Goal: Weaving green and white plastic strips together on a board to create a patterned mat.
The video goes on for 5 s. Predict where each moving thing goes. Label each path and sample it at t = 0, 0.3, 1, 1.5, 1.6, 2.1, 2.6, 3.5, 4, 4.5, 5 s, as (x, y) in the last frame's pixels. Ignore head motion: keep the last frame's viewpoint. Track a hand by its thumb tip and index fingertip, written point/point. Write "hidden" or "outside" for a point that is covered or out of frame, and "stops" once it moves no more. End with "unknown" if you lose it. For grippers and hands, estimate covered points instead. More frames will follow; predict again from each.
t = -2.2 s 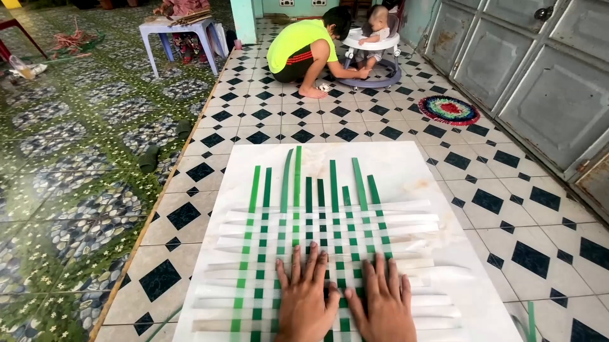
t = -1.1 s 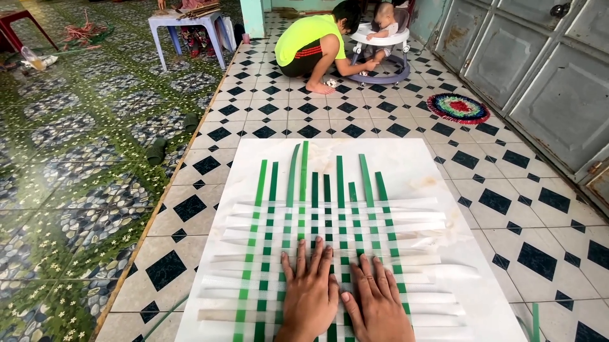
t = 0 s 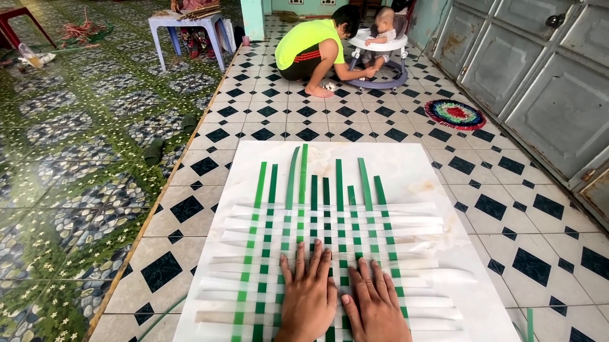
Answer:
left hand: (333, 281)/(329, 250) (333, 281)/(329, 250) (332, 281)/(329, 250) (333, 282)/(329, 250) (332, 281)/(329, 250) (332, 282)/(329, 250) (332, 281)/(328, 250) (333, 280)/(328, 249) (334, 280)/(328, 249) (335, 279)/(328, 249) (320, 274)/(317, 247)
right hand: (344, 298)/(352, 268) (345, 297)/(351, 267) (345, 297)/(350, 268) (345, 297)/(351, 267) (345, 297)/(350, 268) (345, 297)/(350, 268) (358, 289)/(353, 268) (416, 249)/(404, 250) (420, 246)/(404, 250) (389, 251)/(385, 247) (347, 284)/(365, 258)

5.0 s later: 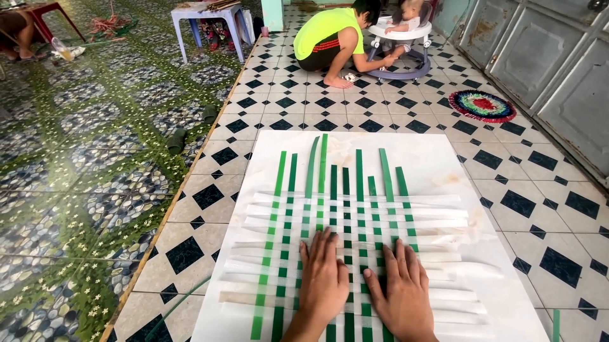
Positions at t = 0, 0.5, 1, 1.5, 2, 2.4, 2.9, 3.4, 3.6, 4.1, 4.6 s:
left hand: (340, 262)/(337, 235) (271, 225)/(271, 222) (278, 214)/(279, 221) (273, 212)/(282, 223) (277, 217)/(286, 223) (272, 219)/(284, 223) (272, 224)/(285, 227) (279, 280)/(289, 280) (273, 280)/(288, 282) (282, 272)/(293, 280) (292, 205)/(299, 213)

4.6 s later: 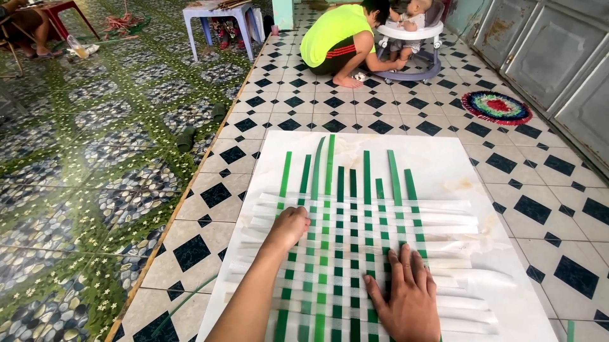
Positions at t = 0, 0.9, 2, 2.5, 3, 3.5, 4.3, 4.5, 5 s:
left hand: (300, 208)/(307, 217) (279, 208)/(288, 210) (260, 238)/(275, 240) (262, 278)/(276, 276) (271, 264)/(283, 264) (273, 257)/(284, 257) (277, 256)/(286, 256) (276, 256)/(288, 258) (278, 230)/(284, 222)

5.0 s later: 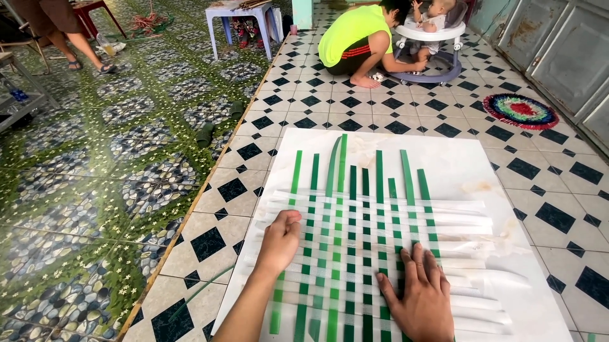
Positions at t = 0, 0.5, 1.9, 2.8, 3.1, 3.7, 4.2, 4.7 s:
left hand: (294, 223)/(300, 215) (295, 210)/(305, 207) (277, 224)/(288, 226) (285, 230)/(289, 224) (278, 223)/(289, 223) (281, 226)/(291, 227) (344, 267)/(314, 239) (301, 237)/(307, 231)
right hand: (379, 275)/(403, 251) (378, 275)/(403, 250) (377, 277)/(403, 252) (377, 276)/(403, 252) (377, 276)/(403, 253) (378, 276)/(403, 253) (379, 277)/(404, 251) (389, 267)/(404, 243)

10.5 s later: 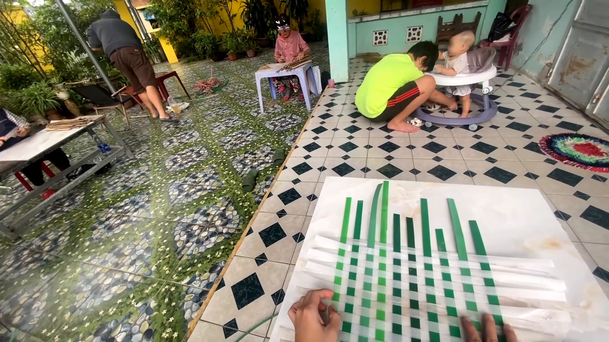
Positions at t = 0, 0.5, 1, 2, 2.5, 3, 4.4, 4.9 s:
left hand: (333, 313)/(332, 296) (332, 313)/(332, 296) (333, 313)/(333, 297) (333, 312)/(334, 297) (336, 312)/(337, 299) (336, 308)/(339, 300) outside/(387, 298) (336, 276)/(331, 258)

